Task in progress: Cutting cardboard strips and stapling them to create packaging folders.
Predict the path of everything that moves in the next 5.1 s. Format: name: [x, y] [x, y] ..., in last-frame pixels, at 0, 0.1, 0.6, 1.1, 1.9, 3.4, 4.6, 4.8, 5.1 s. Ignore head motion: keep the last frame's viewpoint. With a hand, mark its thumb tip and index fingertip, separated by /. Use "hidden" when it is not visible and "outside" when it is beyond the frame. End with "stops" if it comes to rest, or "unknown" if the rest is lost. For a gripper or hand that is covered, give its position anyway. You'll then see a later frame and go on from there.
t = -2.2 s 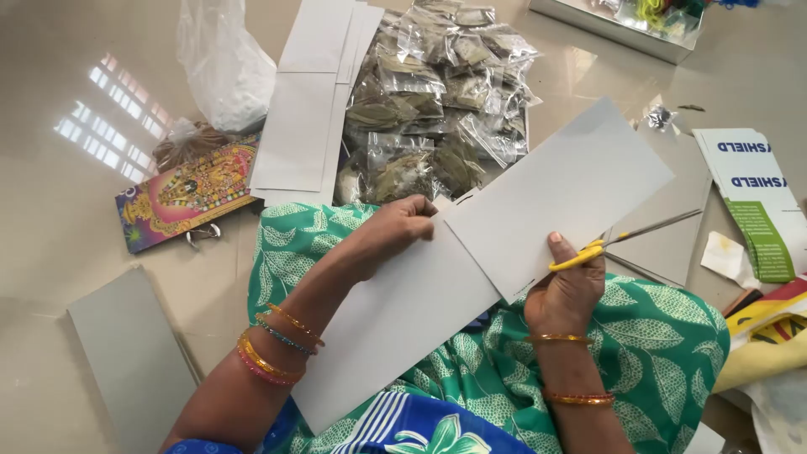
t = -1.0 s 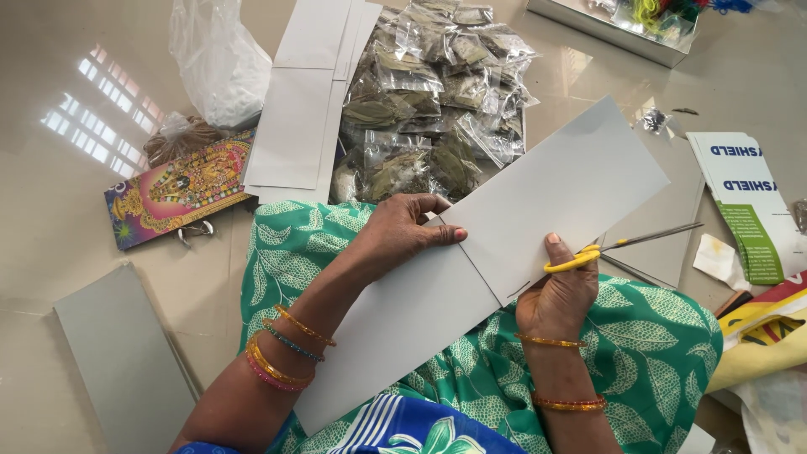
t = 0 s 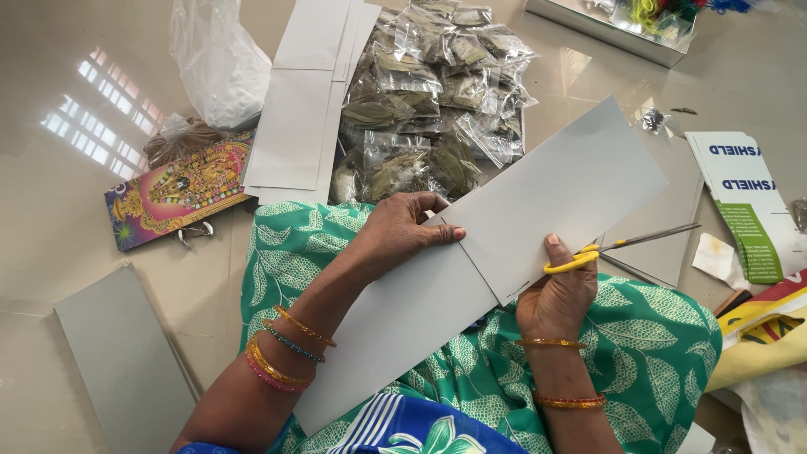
yellow-handled scissors: [599, 251] [601, 251] [597, 251] [596, 251] [583, 241] [665, 310] [562, 244] stops
blue stapler: hidden hidden hidden hidden [467, 316] [467, 316] [467, 316] [451, 322] [460, 336]
long joined cardboard strip: [473, 259] [473, 258] [472, 258] [471, 260] [459, 251] [382, 230] [370, 225] [393, 236] [390, 232]
left hand: [463, 235]/[453, 221] [463, 234]/[453, 220] [463, 236]/[455, 223] [460, 236]/[454, 223] [449, 216]/[443, 218] [367, 204]/[375, 188] [353, 204]/[358, 193] [374, 210]/[377, 202] [372, 204]/[375, 192]
right hand: [551, 240]/[570, 240] [552, 239]/[571, 240] [550, 240]/[568, 239] [550, 240]/[566, 239] [545, 242]/[555, 247] [626, 333]/[621, 323] [505, 275]/[507, 264] [452, 339]/[454, 298] [470, 356]/[468, 316]

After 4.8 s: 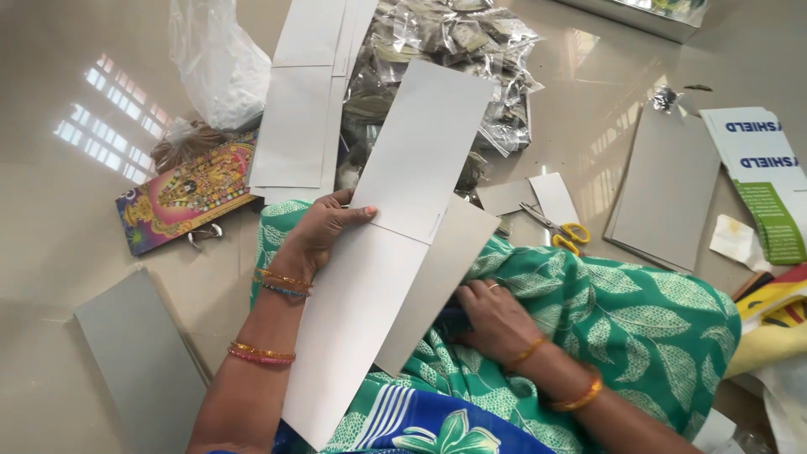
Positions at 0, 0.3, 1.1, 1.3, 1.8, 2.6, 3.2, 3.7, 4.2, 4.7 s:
blue stapler: [454, 318] [463, 332] [506, 253] [510, 250] [497, 274] [507, 217] [592, 169] [528, 248] [518, 252] [512, 238]
long joined cardboard strip: [393, 233] [390, 229] [437, 245] [443, 245] [450, 247] [422, 215] [472, 153] [445, 185] [464, 194] [480, 191]
left hand: [373, 208]/[377, 200] [370, 202]/[373, 190] [417, 214]/[422, 194] [428, 216]/[432, 196] [439, 218]/[441, 205] [456, 203]/[463, 201] [424, 139]/[420, 102] [419, 161]/[433, 130] [436, 180]/[449, 150] [435, 207]/[445, 179]
right hand: [457, 335]/[458, 293] [476, 351]/[472, 312] [493, 251]/[487, 249] [496, 255]/[504, 259] [487, 279]/[482, 267] [504, 218]/[519, 176] [543, 168]/[568, 145] [516, 219]/[499, 219] [504, 236]/[491, 234] [506, 238]/[507, 255]

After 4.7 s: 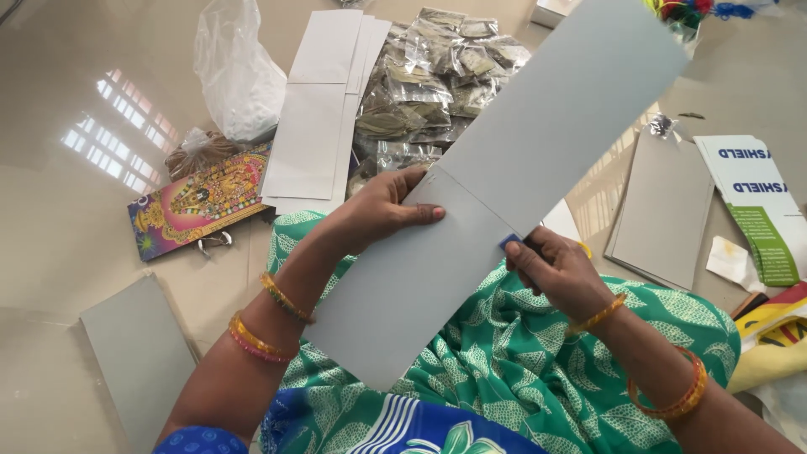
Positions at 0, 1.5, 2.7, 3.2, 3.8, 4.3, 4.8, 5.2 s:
blue stapler: [517, 248] [502, 210] hidden hidden hidden hidden hidden hidden
long joined cardboard strip: [485, 202] [470, 128] [324, 77] [311, 65] [330, 135] [292, 116] [291, 122] [291, 122]
rectangular cardboard sheet: [415, 291] [415, 291] [415, 291] [415, 291] [415, 291] [415, 291] [407, 285] [399, 252]
left hand: [442, 216]/[452, 189] [317, 198]/[321, 184] [252, 151]/[255, 143] [235, 141]/[236, 135] [259, 207]/[254, 198] [280, 194]/[228, 179] [444, 325]/[397, 232] [397, 263]/[375, 219]
right hand: [510, 249]/[510, 265] [492, 202]/[488, 197] unknown

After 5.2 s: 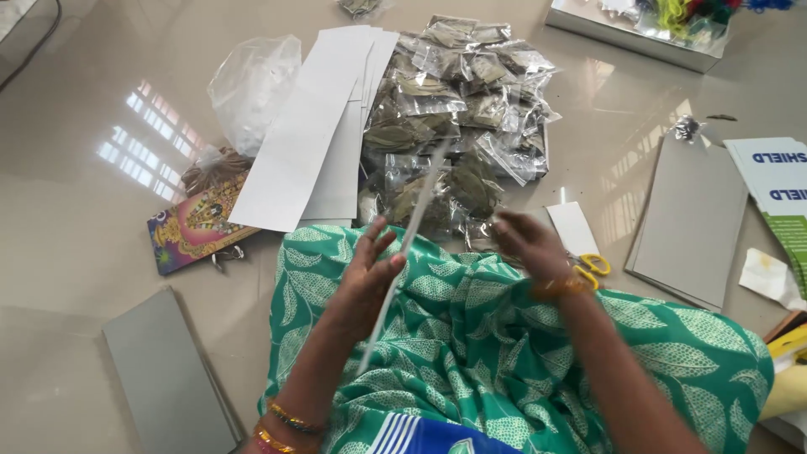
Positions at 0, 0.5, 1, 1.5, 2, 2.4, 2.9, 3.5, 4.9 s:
yellow-handled scissors: [585, 266] [585, 266] [585, 266] [585, 266] [585, 266] [585, 266] [585, 266] [585, 266] [614, 185]
rectangular cardboard sheet: [403, 252] [370, 201] [378, 198] [381, 199] [381, 202] [379, 205] [294, 229] stops
rectangular cardboard sheet: hidden hidden [391, 198] [393, 203] [398, 205] [404, 203] [409, 249] [417, 308] [390, 302]
left hand: [398, 261]/[381, 220] [385, 236]/[334, 206] [390, 243]/[337, 207] [398, 250]/[339, 206] [403, 257]/[343, 208] [393, 257]/[342, 210] [294, 317]/[226, 286] [454, 260]/[423, 239] [392, 257]/[389, 235]
right hand: [502, 226]/[497, 214] [415, 334]/[408, 280] [422, 325]/[416, 277] [424, 330]/[418, 280] [418, 338]/[414, 285] [427, 331]/[421, 281] [522, 255]/[511, 239] [498, 322]/[489, 321] [607, 193]/[600, 197]

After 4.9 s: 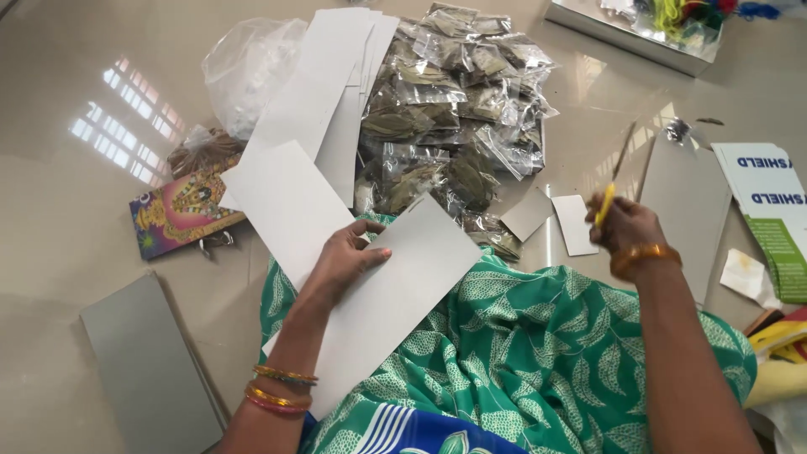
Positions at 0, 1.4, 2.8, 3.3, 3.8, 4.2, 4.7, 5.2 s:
yellow-handled scissors: [612, 189] [515, 328] [519, 335] [526, 335] [525, 334] [533, 333] stops
rectangular cardboard sheet: [385, 300] [400, 296] [411, 303] [419, 311] [419, 311] [423, 319] stops
left hand: [388, 254]/[385, 232] [411, 251]/[411, 223] [428, 264]/[430, 237] [435, 270]/[441, 242] [438, 269]/[443, 244] [447, 274]/[451, 249] [452, 263]/[452, 253] [456, 266]/[456, 262]
right hand: [603, 196]/[596, 201] [525, 344]/[522, 356] [527, 344]/[531, 365] [527, 344]/[534, 364] [524, 345]/[539, 362] [528, 335]/[534, 355] [525, 335]/[532, 356] [525, 329]/[531, 361]

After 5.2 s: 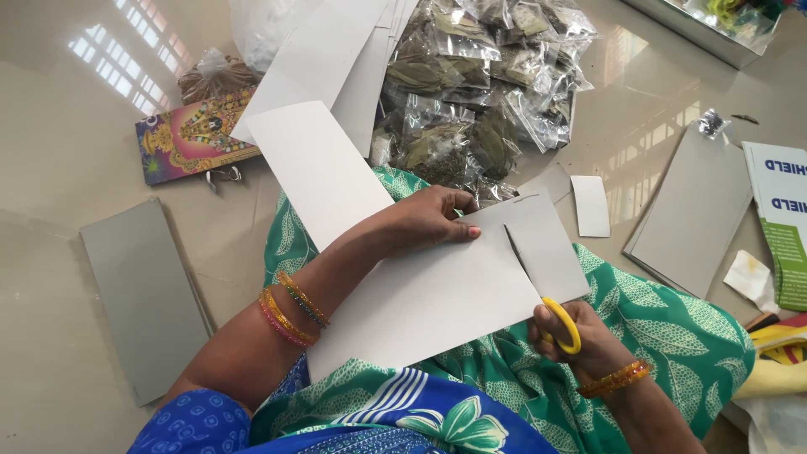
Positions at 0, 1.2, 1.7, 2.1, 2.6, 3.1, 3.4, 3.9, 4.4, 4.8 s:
yellow-handled scissors: [546, 306] [552, 313] [554, 335] [558, 341] [556, 341] [531, 279] [536, 252] [570, 281] [545, 309] [506, 310]
rectangular cardboard sheet: [438, 285] [423, 284] [416, 308] [415, 310] [420, 309] [421, 317] [435, 305] [451, 273] [380, 274] [382, 287]
left hand: [480, 233]/[479, 229] [478, 231]/[485, 231] [483, 237]/[486, 236] [486, 237]/[490, 235] [490, 237]/[496, 231] [496, 252]/[499, 247] [509, 242]/[513, 239] [519, 210]/[517, 194] [429, 233]/[424, 187] [440, 305]/[411, 225]
right hand: [539, 306]/[539, 338] [560, 293]/[532, 333] [536, 305]/[517, 309] [538, 305]/[524, 309] [534, 312]/[532, 315] [538, 300]/[524, 274] [546, 292]/[529, 269] [556, 282]/[551, 285] [532, 327]/[570, 324] [526, 343]/[523, 330]

